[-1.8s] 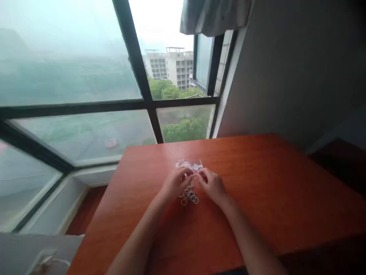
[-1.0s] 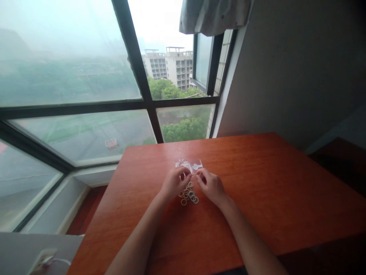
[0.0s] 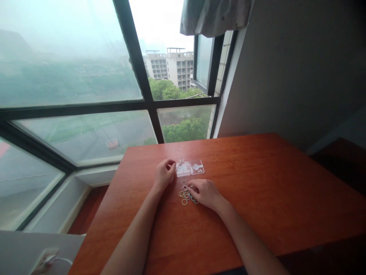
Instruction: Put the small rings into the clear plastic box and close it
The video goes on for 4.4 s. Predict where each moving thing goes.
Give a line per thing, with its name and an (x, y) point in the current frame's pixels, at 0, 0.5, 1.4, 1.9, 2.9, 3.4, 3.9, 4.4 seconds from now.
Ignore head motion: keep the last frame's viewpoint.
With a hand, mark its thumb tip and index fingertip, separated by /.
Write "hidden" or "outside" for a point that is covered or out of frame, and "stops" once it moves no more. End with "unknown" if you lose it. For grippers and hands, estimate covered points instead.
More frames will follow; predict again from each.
small pale pink ring: hidden (186, 188) (189, 188) (195, 175) hidden hidden hidden hidden
left hand: (175, 164)/(176, 165) (175, 165)/(175, 167) (178, 166)/(178, 167) (193, 177)/(193, 177) (176, 164)/(176, 165) (177, 164)/(176, 164) (177, 165)/(177, 165) (178, 167)/(179, 166)
right hand: (189, 188)/(188, 188) (187, 190)/(186, 189) (191, 188)/(189, 188) (197, 174)/(197, 177) (190, 188)/(186, 186) stops

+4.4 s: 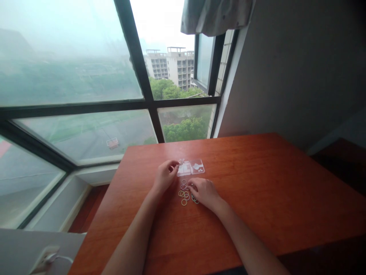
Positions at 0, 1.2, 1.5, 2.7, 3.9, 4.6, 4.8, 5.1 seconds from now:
small pale ring: hidden hidden (190, 186) (193, 179) hidden hidden hidden hidden
right hand: (189, 187)/(188, 188) (195, 181)/(193, 181) (192, 184)/(191, 185) (195, 180)/(194, 180) (195, 177)/(194, 177) (193, 187)/(194, 186) stops

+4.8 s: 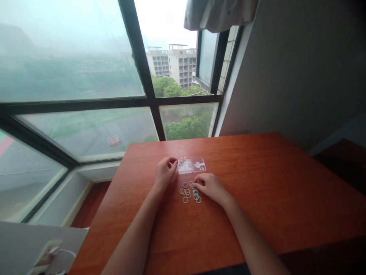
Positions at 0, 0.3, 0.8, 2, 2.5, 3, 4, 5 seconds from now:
small light blue ring: (194, 186) (194, 186) (197, 173) hidden hidden hidden hidden hidden
small cream ring: (191, 183) (191, 183) (191, 183) (191, 183) (193, 183) (194, 183) (197, 174) hidden
left hand: (177, 162)/(177, 163) (177, 163)/(177, 163) (183, 165)/(183, 165) (178, 169)/(179, 169) (177, 167)/(178, 167) (177, 167)/(179, 168) (193, 172)/(192, 174) (176, 169)/(178, 169)
right hand: (194, 185)/(195, 185) (196, 185)/(196, 186) (199, 174)/(200, 176) (193, 182)/(196, 182) (194, 182)/(194, 183) (196, 182)/(193, 183) (198, 173)/(198, 175) (198, 189)/(198, 190)

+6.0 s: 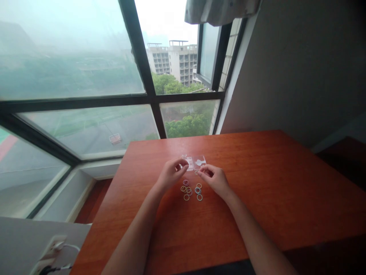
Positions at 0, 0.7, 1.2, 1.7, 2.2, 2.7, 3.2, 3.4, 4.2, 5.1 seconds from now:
small pale green ring: (197, 173) (182, 165) hidden hidden hidden hidden hidden hidden hidden hidden
small light blue ring: (198, 190) (198, 190) (198, 190) (199, 190) (196, 186) (195, 174) (194, 170) (184, 164) hidden hidden
small light blue ring: hidden hidden hidden hidden hidden (195, 188) (195, 188) (195, 188) (196, 188) (195, 173)
left hand: (187, 166)/(188, 168) (182, 167)/(183, 168) (177, 166)/(179, 166) (178, 165)/(179, 166) (177, 165)/(179, 166) (183, 166)/(185, 167) (190, 171)/(191, 172) (181, 166)/(182, 166) (178, 165)/(179, 165) (195, 175)/(195, 176)
right hand: (198, 173)/(200, 175) (198, 175)/(199, 175) (200, 186)/(199, 186) (201, 190)/(197, 188) (198, 186)/(197, 187) (198, 176)/(196, 176) (199, 173)/(196, 170) (198, 177)/(196, 176) (199, 189)/(195, 187) (196, 175)/(198, 176)

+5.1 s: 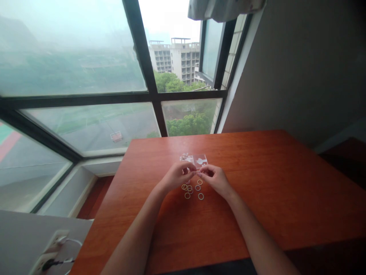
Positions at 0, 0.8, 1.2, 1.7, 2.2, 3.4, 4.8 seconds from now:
small pale green ring: (198, 188) (198, 188) (198, 188) (197, 186) (198, 171) hidden hidden
small pale green ring: (201, 196) (201, 196) (201, 196) (201, 196) (201, 196) (199, 194) (199, 171)
left hand: (196, 173)/(197, 174) (179, 164)/(180, 165) (179, 164)/(181, 163) (180, 164)/(181, 164) (197, 174)/(198, 175) (179, 166)/(181, 165) (194, 169)/(194, 171)
right hand: (197, 173)/(199, 175) (199, 184)/(198, 183) (200, 188)/(199, 185) (200, 185)/(199, 186) (200, 172)/(200, 172) (199, 194)/(200, 191) (200, 171)/(201, 173)

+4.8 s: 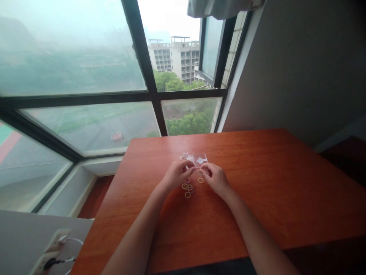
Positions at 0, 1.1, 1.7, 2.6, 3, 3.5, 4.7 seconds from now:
small yellow ring: (201, 180) (201, 180) (201, 181) (200, 182) (200, 171) (192, 165) hidden
left hand: (194, 169)/(194, 170) (180, 163)/(181, 164) (178, 163)/(180, 165) (180, 164)/(181, 165) (193, 167)/(193, 169) (191, 165)/(192, 166) (182, 158)/(183, 158)
right hand: (201, 170)/(201, 172) (202, 177)/(201, 178) (201, 180)/(202, 180) (204, 180)/(203, 181) (202, 171)/(202, 173) (202, 170)/(202, 171) (192, 191)/(188, 186)

